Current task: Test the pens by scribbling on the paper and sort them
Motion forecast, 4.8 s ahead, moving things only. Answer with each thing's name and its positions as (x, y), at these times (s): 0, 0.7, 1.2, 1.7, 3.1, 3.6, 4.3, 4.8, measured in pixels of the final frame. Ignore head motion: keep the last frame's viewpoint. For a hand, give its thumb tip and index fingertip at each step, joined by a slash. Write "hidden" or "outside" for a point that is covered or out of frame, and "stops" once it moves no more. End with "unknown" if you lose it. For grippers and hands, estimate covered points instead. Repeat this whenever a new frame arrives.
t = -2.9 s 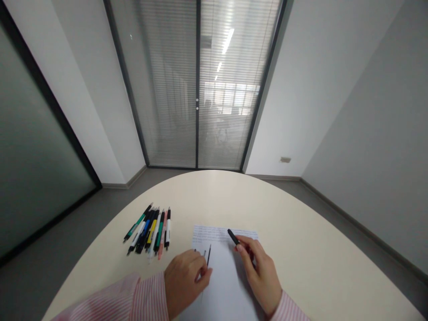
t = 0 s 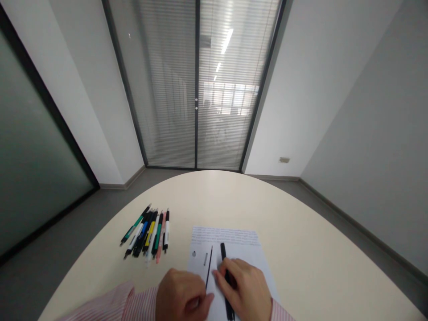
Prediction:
black pen: (227, 279) (234, 267) (235, 267) (227, 278) (231, 274) (233, 273) (227, 274) (227, 276)
thin ink refill: (208, 271) (213, 279) (200, 241) (184, 245) hidden hidden hidden hidden
small metal spring: (205, 259) (205, 259) (205, 259) (205, 259) hidden hidden (200, 250) (199, 250)
left hand: (210, 292)/(198, 311) (203, 272)/(205, 281) (198, 250)/(202, 256) (199, 251)/(198, 250) (201, 267)/(210, 263) (206, 273)/(210, 279) (199, 246)/(194, 244) (198, 246)/(192, 243)
right hand: (217, 271)/(222, 280) (233, 257)/(239, 245) (233, 268)/(229, 258) (227, 283)/(217, 270) (229, 273)/(224, 267) (232, 275)/(225, 270) (229, 283)/(221, 275) (230, 285)/(220, 277)

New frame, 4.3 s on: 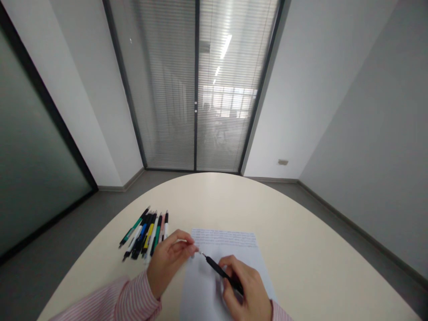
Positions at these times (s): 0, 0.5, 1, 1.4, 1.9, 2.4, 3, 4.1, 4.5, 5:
black pen: (225, 276) (224, 277) (223, 279) (223, 270) (227, 263) (222, 265) stops
small metal spring: (198, 251) (197, 251) (199, 261) hidden hidden hidden hidden hidden hidden hidden
left hand: (197, 247)/(192, 245) (196, 247)/(191, 244) (201, 260)/(198, 252) (200, 258)/(198, 254) (194, 255)/(198, 254) (199, 250)/(194, 246) (201, 253)/(197, 253) stops
right hand: (227, 284)/(218, 275) (227, 286)/(218, 277) (224, 287)/(215, 280) (223, 277)/(214, 270) (226, 267)/(220, 261) (224, 270)/(216, 265) (223, 269)/(220, 271) (220, 268)/(216, 268) (219, 265)/(220, 267) (219, 268)/(220, 267)

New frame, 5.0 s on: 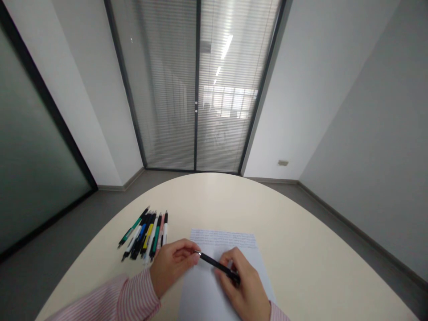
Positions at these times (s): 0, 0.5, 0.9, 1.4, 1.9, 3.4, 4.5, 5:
black pen: (219, 266) (220, 266) (219, 258) (240, 228) (236, 236) (221, 239) (220, 240) (230, 237)
silver pen tip cone: (199, 254) (198, 253) (194, 248) (218, 242) (220, 260) hidden hidden hidden
left hand: (200, 257)/(199, 253) (199, 257)/(198, 252) (198, 251)/(195, 251) (212, 315)/(200, 315) (214, 312)/(211, 313) (212, 311)/(215, 311) (210, 309)/(215, 310) outside/(215, 314)
right hand: (219, 270)/(220, 268) (219, 269)/(219, 271) (238, 251)/(222, 254) (259, 214)/(250, 218) (249, 206)/(247, 233) (199, 237)/(208, 247) (203, 240)/(209, 248) (204, 231)/(210, 241)

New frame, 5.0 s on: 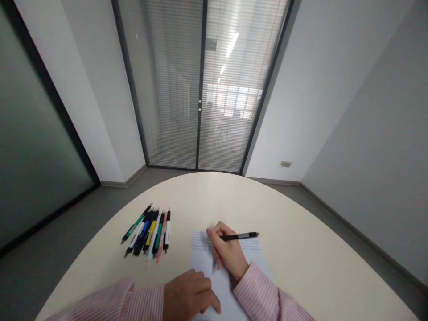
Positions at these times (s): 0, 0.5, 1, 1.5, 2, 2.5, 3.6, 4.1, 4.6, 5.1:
black pen: (234, 237) (239, 232) (234, 237) (268, 231) (272, 243) stops
silver pen tip cone: hidden hidden (225, 266) (243, 239) (258, 220) stops
white pen with black grip: (167, 231) (167, 231) (167, 231) (167, 231) (167, 231) (167, 231) (167, 231) (173, 230) (190, 226) (206, 277)
dark metallic pen tip cone: hidden hidden hidden hidden hidden hidden hidden hidden (200, 205) (175, 258)
left hand: outside/(218, 313) outside/(217, 310) (217, 313)/(217, 311) outside/(215, 312) (217, 316)/(215, 312) outside/(216, 313) (180, 234)/(185, 231) (179, 234)/(175, 238) (185, 234)/(186, 227) (219, 294)/(212, 279)
right hand: (208, 230)/(214, 240) (241, 210)/(231, 216) (245, 207)/(235, 228) (283, 224)/(275, 224) (273, 249)/(277, 255) (265, 253)/(266, 256) (225, 296)/(229, 305) (225, 298)/(229, 305) (225, 296)/(230, 306) (228, 303)/(222, 279)

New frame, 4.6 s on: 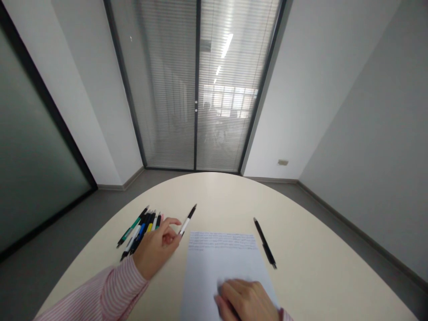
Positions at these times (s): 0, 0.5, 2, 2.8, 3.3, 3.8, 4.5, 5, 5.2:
white pen with black grip: (183, 227) (199, 278) (225, 259) (229, 262) (230, 263) (230, 262) (231, 261) stops
dark metallic pen tip cone: (195, 206) (170, 260) (198, 257) (201, 260) (202, 263) (200, 261) (197, 260) (193, 256) (193, 257)
left hand: (180, 235)/(181, 229) (213, 294)/(207, 280) (200, 263)/(198, 255) (198, 264)/(203, 258) (197, 262)/(199, 268) (199, 265)/(202, 260) (195, 264)/(191, 263) (190, 258)/(195, 258) (191, 258)/(197, 258)
right hand: (221, 295)/(226, 306) (223, 303)/(217, 279) (226, 260)/(225, 258) (223, 262)/(223, 262) (224, 261)/(224, 262) (225, 261)/(224, 262) (227, 260)/(226, 260) (229, 257)/(229, 257) (229, 256)/(229, 258)

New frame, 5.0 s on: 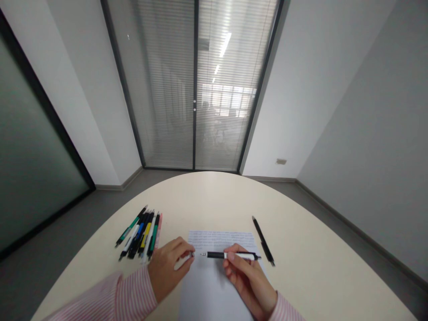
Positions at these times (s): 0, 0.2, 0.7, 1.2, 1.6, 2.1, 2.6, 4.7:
white pen with black grip: (231, 256) (232, 256) (230, 258) (234, 270) (242, 266) (244, 265) (249, 261) (251, 263)
small metal spring: (203, 254) (203, 255) (201, 259) (201, 267) (201, 273) (199, 273) (198, 261) (199, 258)
thin ink refill: hidden hidden hidden hidden (208, 272) (209, 272) (216, 257) (204, 272)
left hand: (189, 256)/(193, 256) (190, 256)/(196, 256) (196, 261)/(200, 252) (196, 265)/(201, 268) (197, 269)/(202, 268) (195, 270)/(203, 275) (192, 262)/(192, 273) (202, 287)/(197, 301)
right hand: (227, 254)/(228, 255) (228, 254)/(228, 255) (226, 256)/(226, 258) (225, 268)/(221, 262) (230, 264)/(223, 263) (234, 262)/(229, 265) (240, 254)/(238, 258) (231, 254)/(229, 257)

